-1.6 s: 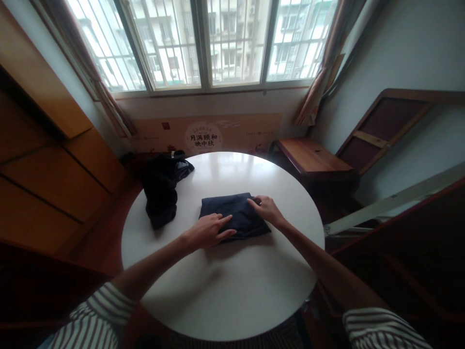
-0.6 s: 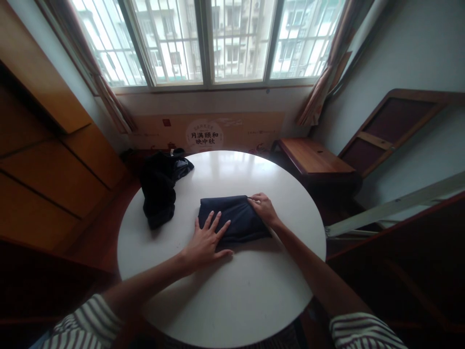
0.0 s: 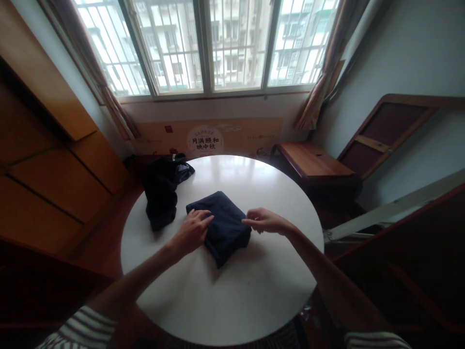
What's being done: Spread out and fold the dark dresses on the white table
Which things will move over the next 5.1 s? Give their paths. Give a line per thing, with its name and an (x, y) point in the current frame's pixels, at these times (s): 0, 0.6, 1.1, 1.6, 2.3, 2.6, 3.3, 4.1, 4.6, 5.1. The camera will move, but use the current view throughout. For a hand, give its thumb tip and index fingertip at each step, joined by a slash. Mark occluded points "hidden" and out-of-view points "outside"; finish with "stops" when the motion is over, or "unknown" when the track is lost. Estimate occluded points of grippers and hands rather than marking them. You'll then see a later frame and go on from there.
folded navy blue garment: (221, 226) (217, 219) (267, 200) (279, 198) (286, 199) stops
black polo shirt with striped sleeves: (161, 181) (161, 181) (161, 181) (161, 181) (161, 181) (179, 189) (227, 209) (224, 212) (224, 212) (218, 196)
crumpled black garment: (161, 208) (161, 208) (161, 208) (161, 208) (161, 208) (174, 216) (208, 237) (207, 277) stops
left hand: (205, 226)/(216, 219) (235, 249)/(250, 236) (272, 224)/(291, 222) (301, 232)/(302, 214) unknown
right hand: (244, 225)/(250, 227) (219, 207)/(220, 196) (273, 188)/(275, 181) (271, 183)/(276, 173) (255, 186)/(259, 176) (235, 195)/(234, 194) (247, 218)/(238, 213) (250, 200)/(251, 189) (251, 205)/(246, 197) (264, 184)/(260, 180)

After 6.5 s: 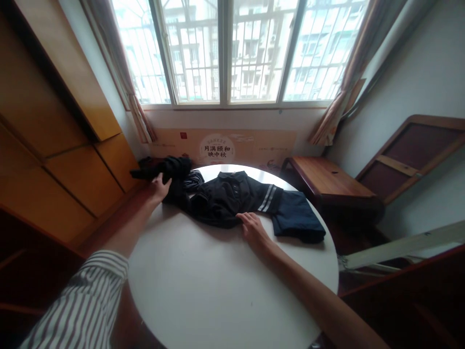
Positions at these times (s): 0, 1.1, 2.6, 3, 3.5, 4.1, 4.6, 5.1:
black polo shirt with striped sleeves: (225, 200) (231, 215) (239, 214) (242, 218) (230, 249) (232, 251) (235, 239) (235, 233)
crumpled black garment: (163, 170) (172, 187) stops
left hand: (170, 180)/(164, 175) (224, 228)/(222, 233) (227, 231)/(233, 227) (202, 217)/(203, 218) (194, 202)/(197, 204) (216, 189)/(216, 187) (220, 167)/(221, 162) (214, 316)/(223, 295)
right hand: (244, 224)/(235, 218) (261, 212)/(258, 210) (264, 241)/(258, 235) (287, 240)/(280, 239) (279, 211)/(275, 213) (248, 190)/(251, 185) (257, 175)/(258, 169) (285, 297)/(276, 276)

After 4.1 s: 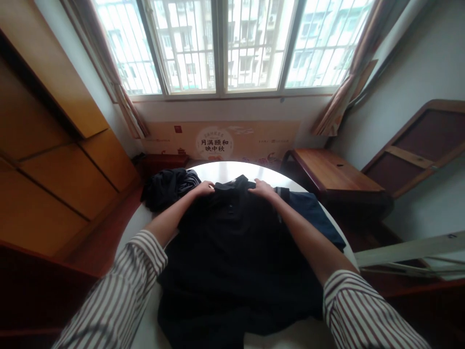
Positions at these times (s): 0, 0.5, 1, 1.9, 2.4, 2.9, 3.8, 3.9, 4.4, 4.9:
black polo shirt with striped sleeves: (234, 260) (237, 248) (237, 248) (235, 279) (238, 274) (235, 273) (239, 267) (239, 269) (241, 274) (242, 274)
left hand: (214, 191)/(214, 188) (218, 165)/(219, 159) outside/(226, 334) (238, 234)/(241, 232) (249, 223)/(246, 209) (249, 223)/(247, 208) (242, 190)/(239, 183) (242, 189)/(239, 182) (276, 249)/(275, 230) (278, 255)/(279, 233)
right hand: (250, 191)/(253, 184) (261, 174)/(261, 167) (301, 333)/(289, 304) (285, 201)/(293, 202) (312, 189)/(312, 188) (306, 246)/(311, 246) (309, 324)/(317, 279) (315, 331)/(316, 288) (302, 201)/(310, 205) (282, 174)/(284, 175)

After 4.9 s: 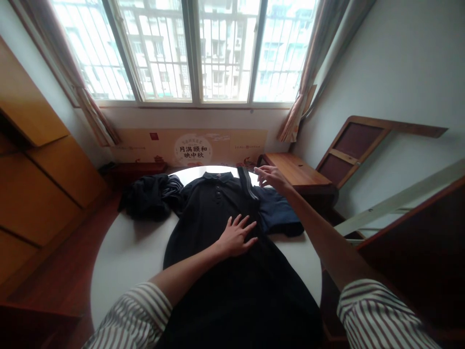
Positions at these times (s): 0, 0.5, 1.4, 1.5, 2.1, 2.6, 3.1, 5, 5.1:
black polo shirt with striped sleeves: (229, 264) (229, 260) (223, 260) (223, 260) (219, 268) (220, 265) (221, 255) (215, 257) (215, 256)
right hand: (256, 173)/(257, 173) (239, 188)/(244, 183) (276, 283)/(269, 263) (288, 324)/(276, 284) (296, 308)/(292, 320) (235, 208)/(233, 198) (279, 189)/(284, 177) (223, 165)/(225, 162) (219, 171)/(220, 166)

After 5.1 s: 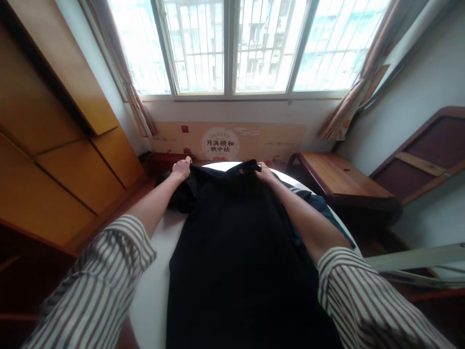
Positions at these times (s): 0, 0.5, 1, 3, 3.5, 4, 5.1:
black polo shirt with striped sleeves: (236, 260) (241, 257) (244, 258) (237, 268) (235, 264) (240, 272) (238, 258)
left hand: (187, 166)/(190, 163) (231, 191)/(231, 185) (234, 187)/(231, 183) (119, 331)/(111, 346) unknown
right hand: (248, 170)/(250, 164) (234, 210)/(234, 200) outside/(247, 314) outside/(332, 345) outside/(337, 337) (374, 345)/(346, 309) (266, 182)/(269, 180)

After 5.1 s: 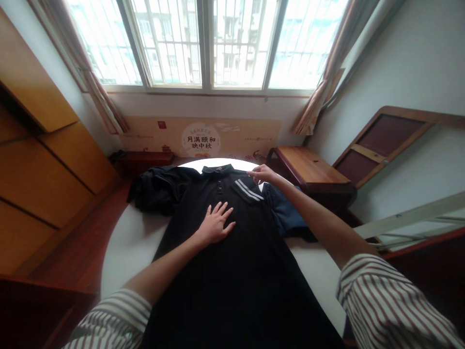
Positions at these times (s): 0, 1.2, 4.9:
left hand: (235, 224)/(233, 209) (219, 208)/(223, 203) (183, 270)/(190, 262)
right hand: (249, 177)/(251, 175) (223, 212)/(226, 200) (285, 277)/(277, 264)

